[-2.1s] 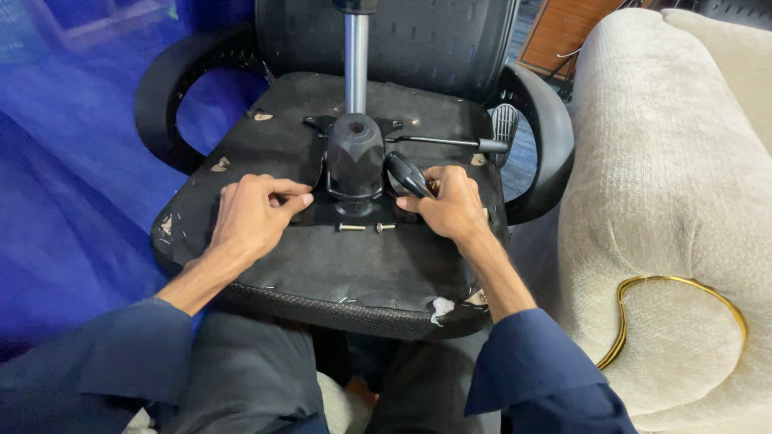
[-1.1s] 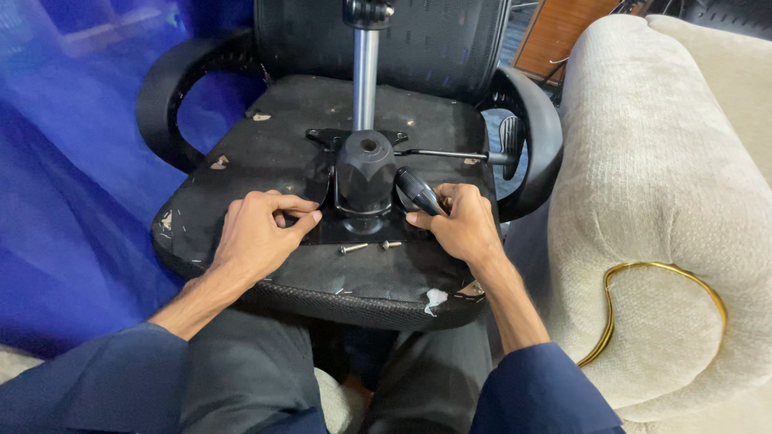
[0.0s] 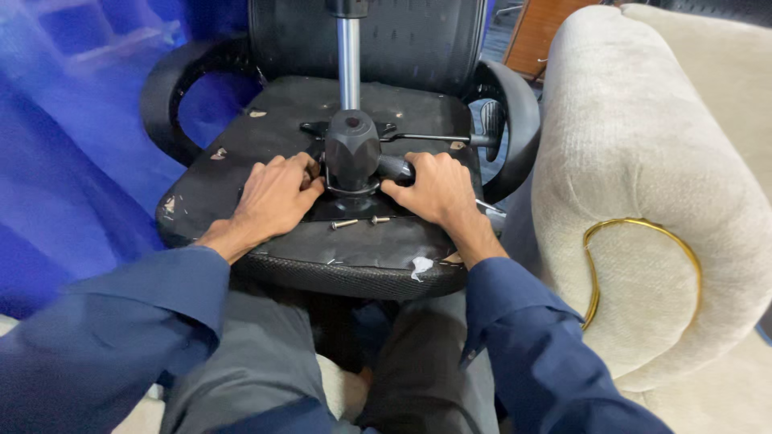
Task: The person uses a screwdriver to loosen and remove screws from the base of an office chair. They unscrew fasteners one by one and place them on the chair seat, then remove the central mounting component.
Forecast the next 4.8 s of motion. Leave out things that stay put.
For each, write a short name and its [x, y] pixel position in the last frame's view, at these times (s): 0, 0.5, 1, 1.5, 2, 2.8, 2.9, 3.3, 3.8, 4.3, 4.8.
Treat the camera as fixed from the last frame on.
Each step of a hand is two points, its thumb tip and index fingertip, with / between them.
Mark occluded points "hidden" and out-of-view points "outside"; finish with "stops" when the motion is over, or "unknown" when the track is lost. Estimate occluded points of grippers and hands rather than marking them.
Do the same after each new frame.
black-handled screwdriver: [410, 176] [392, 182] [383, 184] [360, 188] [364, 184] [394, 175] [395, 175] [400, 160] [399, 170] [412, 156] [415, 161]
chair mounting mechanism with gas cylinder: [351, 147] [334, 150] [323, 149] [304, 151] [306, 147] [339, 152] [340, 151] [341, 154] [345, 157] stops
black office chair: [326, 169] [318, 170] [313, 167] stops
left hand: [321, 184]/[312, 178] [309, 184]/[297, 174] [296, 187]/[278, 172] [281, 181]/[270, 167] [278, 176]/[274, 173] [302, 192]/[293, 190] [305, 193]/[294, 192] [306, 191]/[298, 175] [312, 194]/[297, 200] [313, 196]/[298, 201] [351, 222]/[349, 212]
right hand: [387, 184]/[409, 160] [372, 191]/[394, 174] [362, 193]/[389, 184] [347, 193]/[364, 188] [347, 191]/[362, 185] [375, 186]/[386, 164] [376, 183]/[387, 162] [380, 165]/[398, 146] [382, 188]/[395, 173] [390, 168]/[396, 167] [422, 113]/[410, 131]

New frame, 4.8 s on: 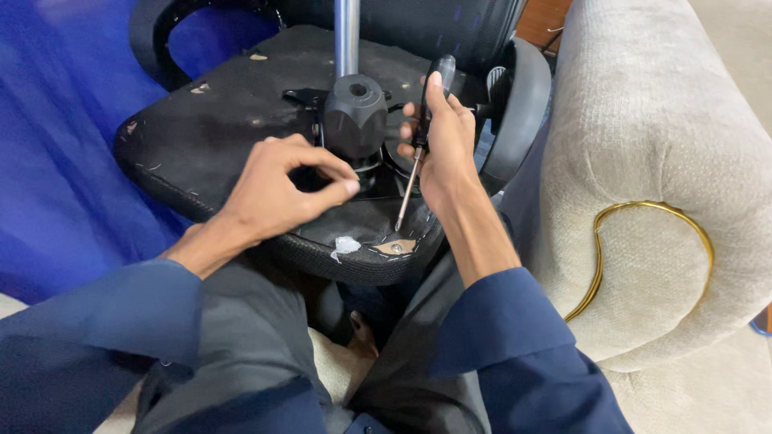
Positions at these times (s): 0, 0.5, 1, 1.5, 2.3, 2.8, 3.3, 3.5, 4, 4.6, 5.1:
left hand: [351, 187]/[350, 176] [401, 229]/[394, 202] [401, 212]/[407, 201] [400, 215]/[406, 203] [312, 155]/[312, 143] [315, 164]/[312, 147] [321, 161]/[313, 144] [380, 209]/[384, 195] [413, 218]/[422, 200] [404, 216]/[415, 205] [412, 207]/[419, 195]
right hand: [435, 73]/[421, 93] [436, 76]/[418, 97] [441, 67]/[415, 72] [437, 69]/[405, 73] [403, 133]/[407, 126] [415, 140]/[409, 140] [422, 109]/[420, 115] [440, 79]/[427, 98] [442, 70]/[429, 89] [431, 104]/[418, 81] [396, 128]/[439, 93]

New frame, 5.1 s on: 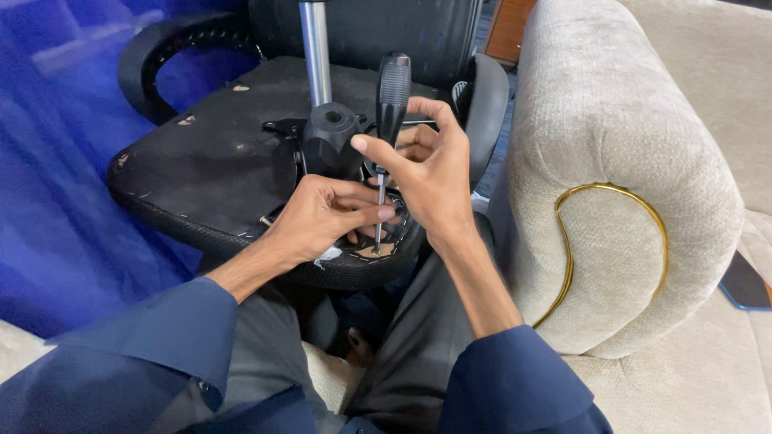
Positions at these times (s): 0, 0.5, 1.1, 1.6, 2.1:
left hand: [385, 212]/[392, 202] [385, 211]/[396, 206] [387, 215]/[384, 208] [390, 219]/[366, 213] [379, 197]/[397, 194]
right hand: [359, 140]/[398, 107] [383, 136]/[376, 118] [364, 149]/[399, 121] [371, 145]/[386, 108] [383, 139]/[394, 113]

